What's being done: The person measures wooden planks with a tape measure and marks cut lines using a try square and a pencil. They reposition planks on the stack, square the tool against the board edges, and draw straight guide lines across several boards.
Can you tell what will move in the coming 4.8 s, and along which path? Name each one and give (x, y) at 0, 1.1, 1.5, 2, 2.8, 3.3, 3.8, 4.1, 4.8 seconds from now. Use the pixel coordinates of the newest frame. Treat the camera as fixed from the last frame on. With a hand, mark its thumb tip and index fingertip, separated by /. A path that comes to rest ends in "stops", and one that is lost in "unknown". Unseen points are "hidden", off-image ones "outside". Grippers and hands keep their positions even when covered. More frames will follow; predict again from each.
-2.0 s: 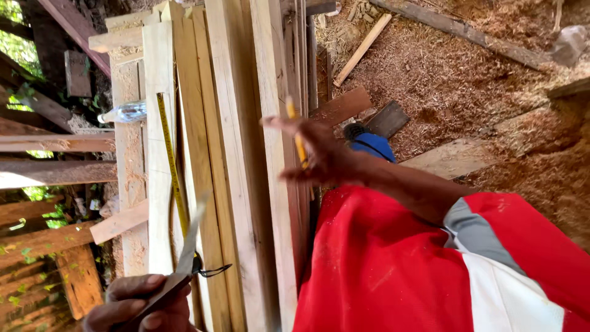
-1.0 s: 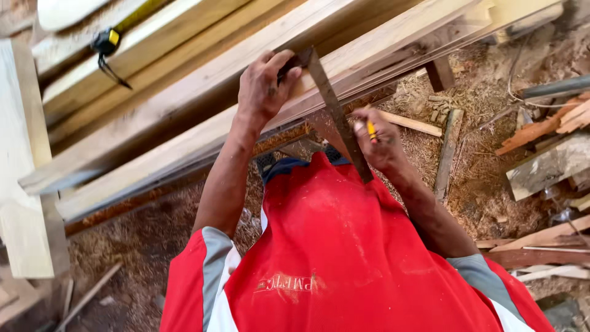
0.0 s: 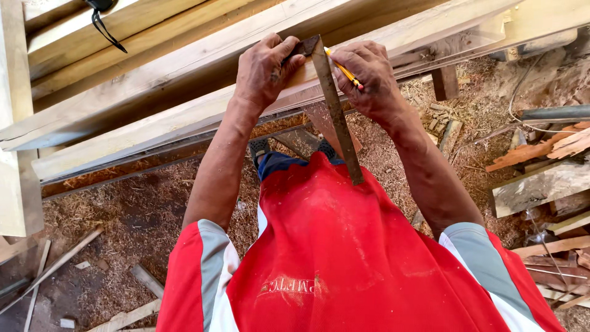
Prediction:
metal try square: (332, 100) (384, 80) (390, 83) (400, 81) (395, 82) (287, 112) (278, 122) stops
yellow pencil: (344, 70) (419, 54) (416, 65) (415, 52) (447, 69) (407, 72) (411, 72) (419, 80) (408, 72)
left hand: (304, 56)/(296, 43) (356, 33)/(349, 15) (364, 35)/(354, 21) (374, 31)/(365, 15) (365, 32)/(358, 19) (252, 79)/(242, 66) (243, 84)/(236, 72) stops
right hand: (340, 73)/(336, 59) (415, 45)/(410, 42) (410, 60)/(409, 49) (410, 53)/(407, 42) (438, 63)/(432, 58) (406, 65)/(406, 56) (410, 62)/(406, 59) (420, 69)/(415, 64) (409, 59)/(406, 55)

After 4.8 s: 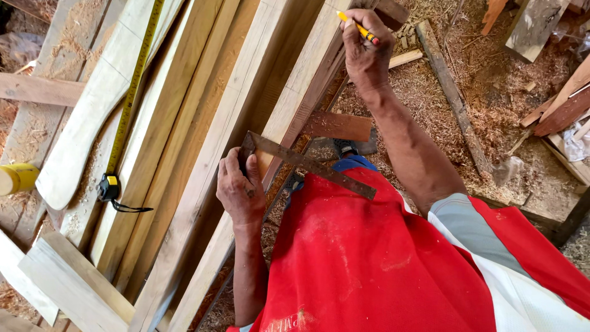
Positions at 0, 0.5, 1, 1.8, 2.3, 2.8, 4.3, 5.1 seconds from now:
metal try square: (299, 160) (292, 162) (288, 163) (289, 161) (245, 154) (161, 154) (175, 190) (175, 190)
yellow pencil: (359, 29) (337, 73) (320, 103) (361, 27) (346, 102) (361, 122) (231, 83) (129, 229)
left hand: (252, 155)/(239, 148) (250, 154)/(237, 149) (248, 155)/(234, 150) (248, 155)/(234, 151) (228, 164)/(212, 160) (152, 165)/(157, 165) outside outside
right hand: (351, 19)/(345, 19) (326, 67)/(324, 65) (311, 97)/(308, 94) (349, 16)/(342, 20) (344, 99)/(331, 95) (358, 117)/(347, 113) (224, 93)/(212, 88) (132, 235)/(124, 233)

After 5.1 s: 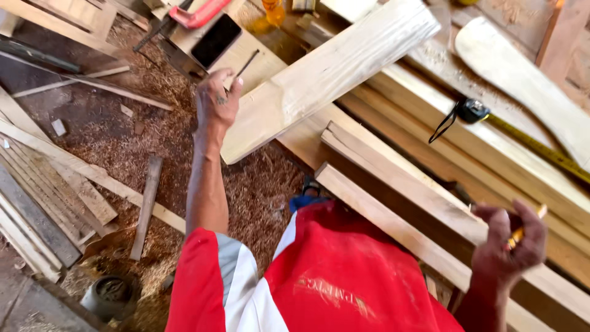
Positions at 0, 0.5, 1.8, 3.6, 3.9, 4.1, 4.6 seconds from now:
yellow pencil: (524, 229) (464, 158) (406, 150) (395, 322) outside outside outside
short pale wooden plank: (327, 78) (334, 87) outside hidden hidden outside outside
left hand: (241, 81)/(234, 72) (222, 117)/(216, 109) (282, 21)/(285, 11) unknown
right hand: (503, 217)/(510, 212) (427, 156)/(451, 139) (379, 159)/(392, 144) (372, 286)/(394, 321) (340, 320)/outside outside (373, 315)/(395, 330)

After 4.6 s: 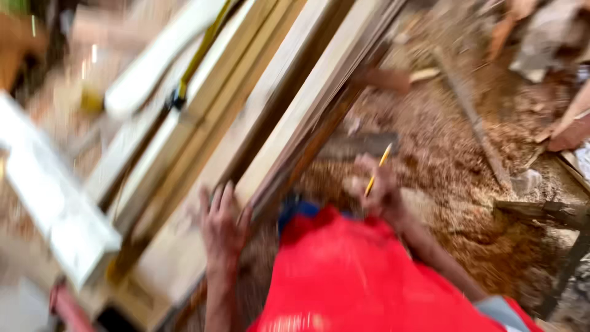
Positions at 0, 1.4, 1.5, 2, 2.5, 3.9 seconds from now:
yellow pencil: (378, 169) hidden hidden (260, 59) (255, 68) outside
thick wooden beam with cracked end: (263, 106) (263, 106) (220, 154) (227, 120) (204, 98) (147, 4)
wide tapered wooden plank: (175, 258) (170, 252) (172, 253) (157, 258) stops
left hand: (251, 210)/(230, 185) (178, 277)/(179, 289) (185, 271)/(193, 275) (186, 277)/(186, 312) (205, 217)/(170, 211) (107, 157)/(72, 151)
right hand: (356, 181)/(363, 162) (271, 101)/(252, 81) (276, 94)/(255, 74) (287, 87)/(272, 74) (283, 90)/(272, 79) (197, 5)/outside

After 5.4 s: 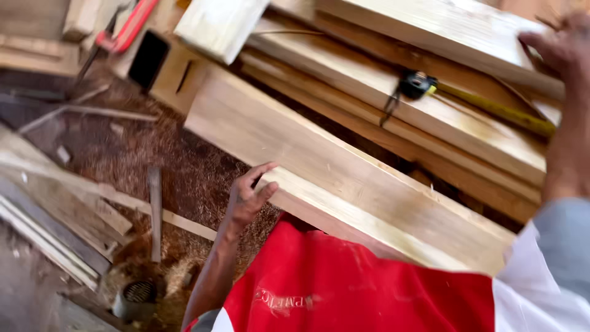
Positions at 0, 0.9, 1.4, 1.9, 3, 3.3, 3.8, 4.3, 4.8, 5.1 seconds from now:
yellow pencil: hidden (462, 248) (432, 251) (397, 236) (403, 213) (492, 153) (490, 159) (471, 156) (473, 156) (486, 163)
short pale wooden plank: (221, 20) (221, 20) (221, 20) (221, 20) (221, 20) (221, 20) (221, 20) (221, 20) (207, 8) (207, 9)
thick wooden beam with cracked end: (461, 32) (429, 77) stops
long wooden board: (378, 226) (408, 218) (392, 212) (389, 248) (397, 228) (382, 219) (370, 217) stops
wide tapered wooden plank: (369, 189) (363, 183) (364, 182) (409, 195) (409, 195) (399, 177) (390, 174) (391, 177) (378, 171) (368, 166)
left hand: (276, 188)/(275, 167) (207, 110)/(178, 109) (208, 95)/(207, 82) (237, 133)/(244, 140) (223, 130)/(232, 134) (225, 125)/(235, 127) (229, 129)/(215, 109) (229, 93)/(164, 57) (218, 32)/outside (209, 25)/(180, 5)
right hand: (510, 37)/(543, 30) (427, 277)/(437, 255) (411, 279)/(410, 260) (380, 263)/(386, 254) (385, 244)/(394, 232) (434, 181)/(472, 171) (432, 186)/(463, 179) (420, 180)/(449, 182) (423, 180)/(450, 179) (426, 186)/(457, 183)

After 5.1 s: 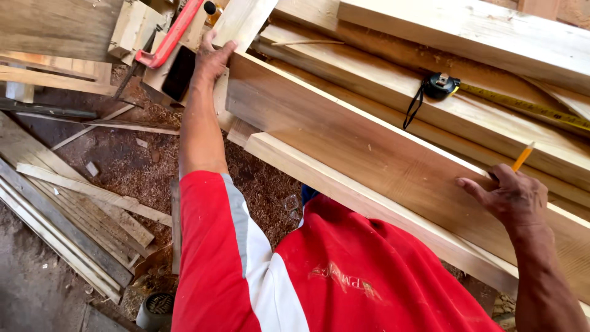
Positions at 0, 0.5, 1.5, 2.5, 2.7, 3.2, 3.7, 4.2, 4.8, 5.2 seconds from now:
yellow pencil: (523, 158) (540, 175) (549, 222) outside outside (584, 329) (546, 324) (517, 321) (522, 331) outside
short pale wooden plank: (243, 20) (372, 180) stops
wide tapered wooden plank: (396, 166) (395, 170) (417, 195) (430, 259) (434, 255) (432, 258) (484, 288) (494, 270) outside outside
left hand: (244, 35)/(217, 20) (213, 38)/(222, 37) (211, 78)/(217, 71) (187, 118)/(190, 105) (191, 123)/(195, 111) unknown
right hand: (459, 184)/(492, 180) (467, 196)/(501, 198) (526, 267)/(534, 258) outside outside outside outside (493, 289)/(542, 313) (496, 301)/(548, 327) (497, 302)/(546, 325)

